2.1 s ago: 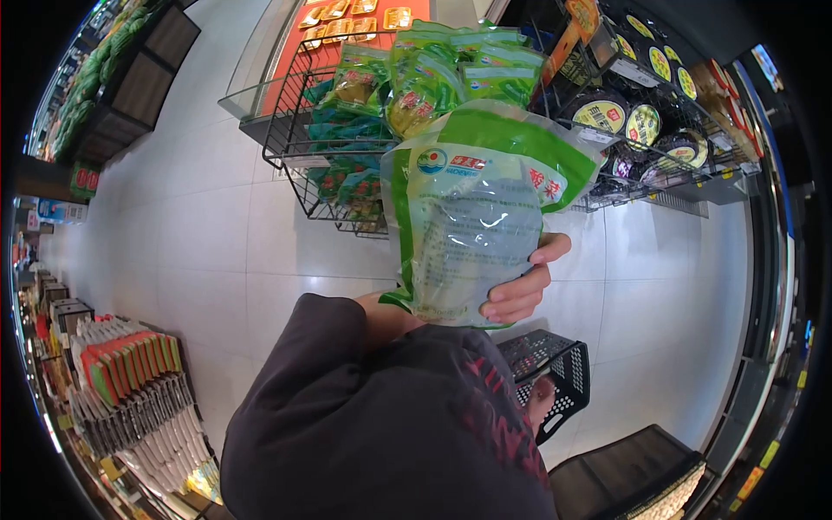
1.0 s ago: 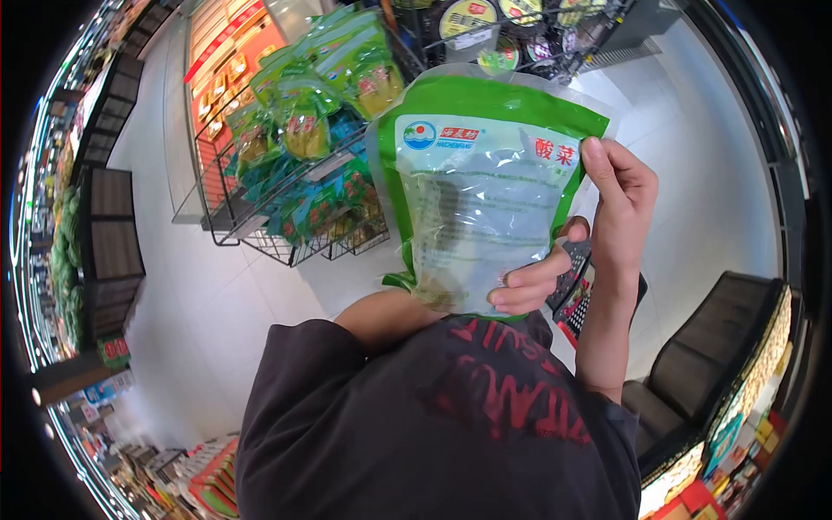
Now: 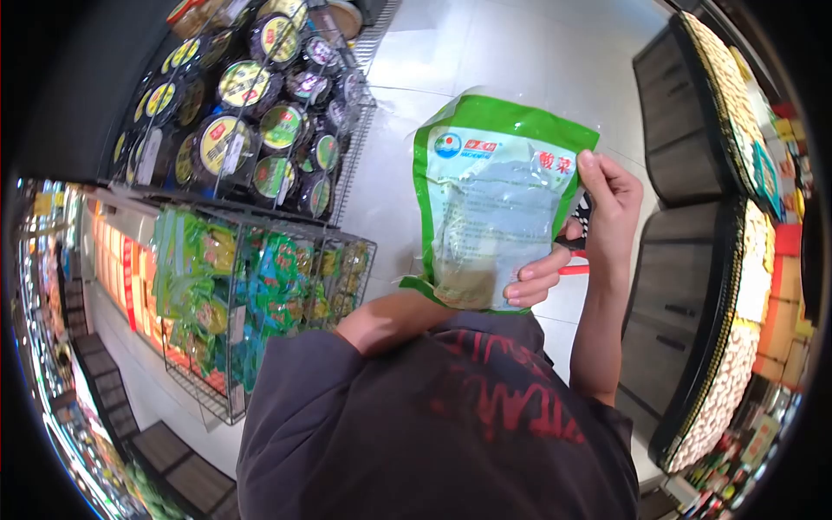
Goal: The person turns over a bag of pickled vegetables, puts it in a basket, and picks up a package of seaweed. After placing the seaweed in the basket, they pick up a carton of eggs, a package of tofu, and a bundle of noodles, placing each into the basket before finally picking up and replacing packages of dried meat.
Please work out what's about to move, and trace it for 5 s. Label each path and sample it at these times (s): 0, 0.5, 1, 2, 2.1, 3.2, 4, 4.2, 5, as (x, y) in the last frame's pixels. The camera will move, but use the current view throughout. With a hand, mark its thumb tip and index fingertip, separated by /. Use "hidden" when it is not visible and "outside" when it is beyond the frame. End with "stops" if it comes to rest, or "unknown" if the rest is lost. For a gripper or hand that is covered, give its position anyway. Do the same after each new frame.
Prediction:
green bag of pickled vegetables: (498, 201) (547, 221) (637, 204) (692, 195) (693, 199) (682, 192) (674, 186) (672, 188) (664, 185)
left hand: (508, 206)/(576, 241) (522, 195)/(527, 198) (625, 204)/(615, 195) (682, 239)/(670, 200) (685, 244)/(672, 201) (683, 251)/(664, 190) (669, 248)/(652, 189) (668, 248)/(650, 190) (675, 239)/(645, 208)
right hand: (583, 156)/(569, 169) (544, 282)/(558, 238) (632, 248)/(631, 229) (720, 214)/(715, 206) (719, 217)/(715, 212) (710, 203)/(707, 202) (704, 199)/(703, 200) (703, 198)/(701, 199) (684, 185)/(680, 185)

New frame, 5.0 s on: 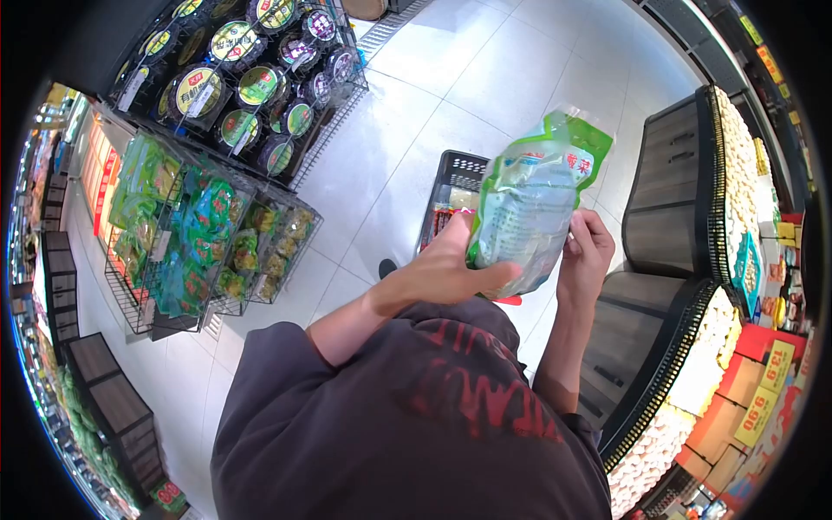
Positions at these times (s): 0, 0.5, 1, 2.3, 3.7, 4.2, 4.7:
green bag of pickled vegetables: (533, 205) (534, 209) (532, 211) (520, 215) (520, 210) (499, 208) (435, 213)
left hand: (512, 271)/(499, 228) (506, 277)/(510, 206) (496, 274)/(506, 206) (480, 273)/(503, 211) (488, 259)/(499, 203) (465, 256)/(473, 208) (415, 262)/(439, 209)
right hand: (574, 215)/(569, 215) (587, 235)/(584, 235) (589, 244)/(584, 243) (583, 273)/(586, 262) (588, 269)/(581, 265) (605, 212)/(619, 189) (443, 137)/(453, 124)

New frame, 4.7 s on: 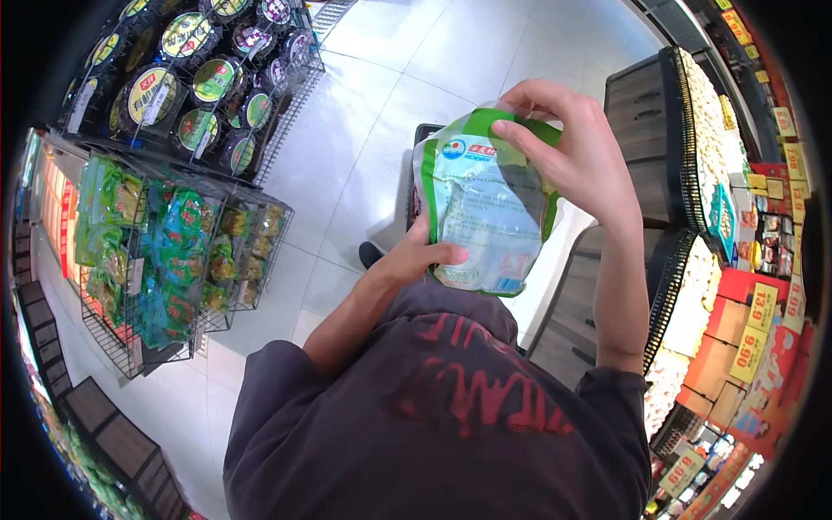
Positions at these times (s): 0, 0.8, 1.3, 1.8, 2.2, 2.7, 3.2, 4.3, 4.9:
green bag of pickled vegetables: (486, 201) (582, 212) (590, 196) (578, 214) (573, 185) (610, 186) (619, 178) (465, 167) (424, 154)
black shopping basket with red handle: (421, 169) (421, 169) (421, 169) (421, 169) (421, 169) (421, 169) (421, 169) (457, 168) (447, 160)
left hand: (463, 254)/(468, 193) (558, 254)/(551, 207) (572, 249)/(547, 203) (538, 270)/(522, 226) (564, 232)/(554, 189) (587, 245)/(588, 198) (591, 234)/(583, 185) (480, 244)/(475, 252) (477, 254)/(474, 252)
right hand: (508, 122)/(514, 108) (588, 146)/(587, 148) (566, 146)/(566, 153) (568, 124)/(558, 146) (571, 165)/(541, 146) (581, 154)/(537, 163) (580, 157)/(538, 164) (471, 186)/(474, 184) (420, 164)/(424, 165)

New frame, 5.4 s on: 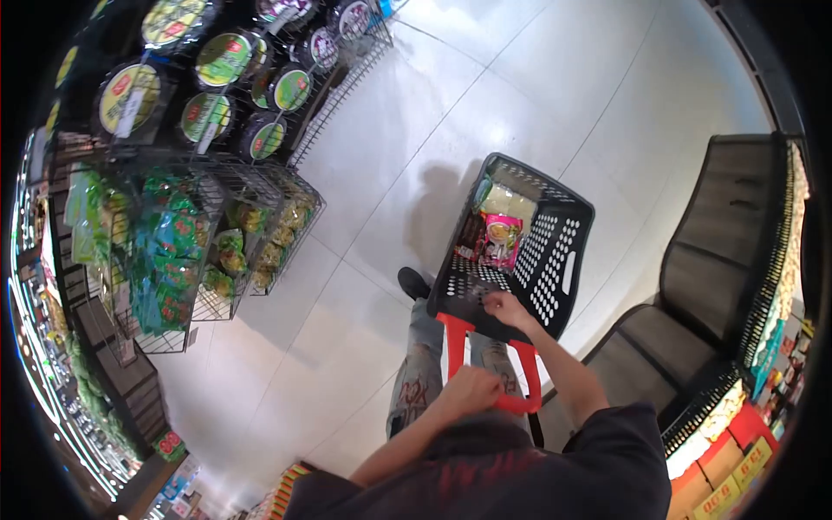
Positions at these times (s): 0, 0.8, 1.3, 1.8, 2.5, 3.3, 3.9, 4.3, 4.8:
black shopping basket with red handle: (514, 244) (523, 252) (559, 166) (528, 121) (526, 122) (756, 141) stops
round seaweed package with yellow label: (129, 99) (129, 99) (129, 99) (130, 98) (132, 89) (195, 91) outside outside hidden
left hand: (499, 386)/(490, 388) (448, 293)/(444, 295) (159, 202)/(163, 182) (82, 110)/(82, 102) (68, 106)/(62, 94) unknown
right hand: (488, 310)/(485, 303) (547, 320)/(548, 330) (585, 255)/(585, 264) (594, 224)/(597, 233) (590, 209)/(594, 219) unknown

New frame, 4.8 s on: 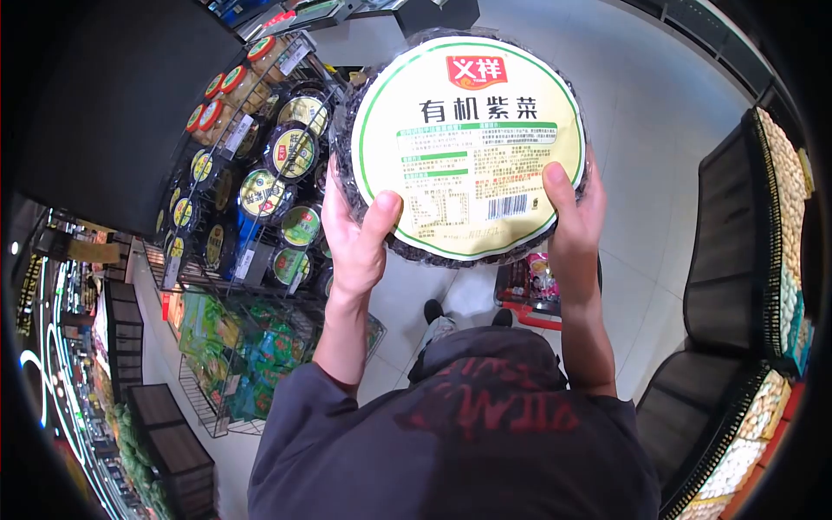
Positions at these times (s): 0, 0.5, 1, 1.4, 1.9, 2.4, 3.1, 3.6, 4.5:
black shopping basket with red handle: (533, 283) (533, 283) (533, 283) (533, 283) (533, 283) (554, 278) (549, 293) (532, 293) (532, 293)
round seaweed package with yellow label: (464, 148) (465, 140) (468, 137) (474, 136) (474, 145) (495, 160) (514, 182) (542, 206) (558, 452)
left hand: (390, 192)/(365, 141) (394, 173)/(367, 128) (416, 150)/(391, 113) (424, 142)/(397, 109) (420, 153)/(397, 119) (434, 162)/(418, 130) (452, 179)/(436, 148) (476, 195)/(470, 162) (391, 377)/(389, 341)
right hand: (550, 163)/(550, 131) (549, 143)/(541, 119) (561, 133)/(550, 117) (566, 136)/(558, 118) (569, 151)/(558, 131) (554, 315)/(561, 323) (566, 306)/(566, 305) (606, 266)/(641, 234) (590, 376)/(587, 331)

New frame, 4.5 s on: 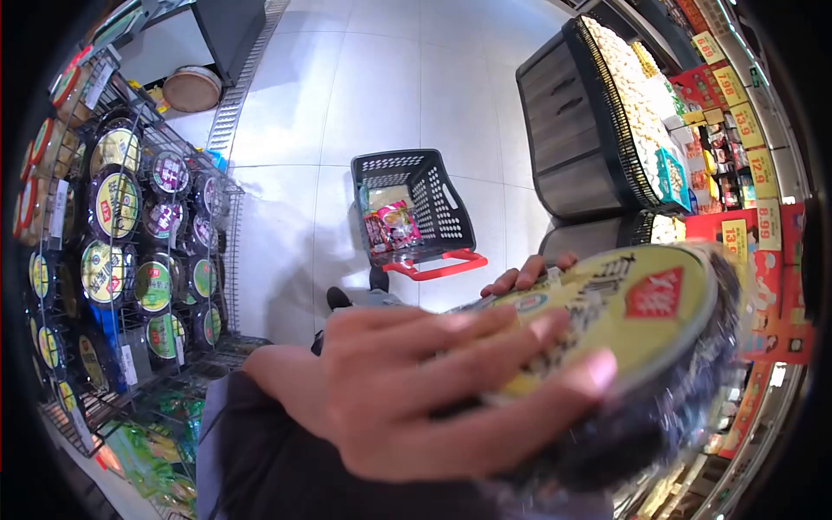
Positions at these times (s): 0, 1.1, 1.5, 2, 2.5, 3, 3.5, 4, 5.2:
black shopping basket with red handle: (411, 208) (411, 208) (435, 190) (444, 164) (441, 139) (440, 83) (444, 45) (461, 21) outside
round seaweed package with yellow label: (598, 351) (503, 224) (521, 205) (521, 202) (574, 144) (562, 63) (557, 20) (559, 18) outside
left hand: (551, 394)/(558, 364) (466, 248)/(465, 179) (447, 282)/(443, 251) (448, 265)/(441, 265) (417, 280)/(411, 279) (424, 142)/(420, 143) (421, 86)/(416, 86) (427, 45)/(424, 45) outside
right hand: (563, 285)/(533, 251) (516, 279)/(510, 250) (532, 225)/(532, 223) (529, 212)/(526, 201) (594, 148)/(584, 129) (578, 73)/(586, 64) (569, 28)/(576, 24) (557, 23)/(566, 25) outside

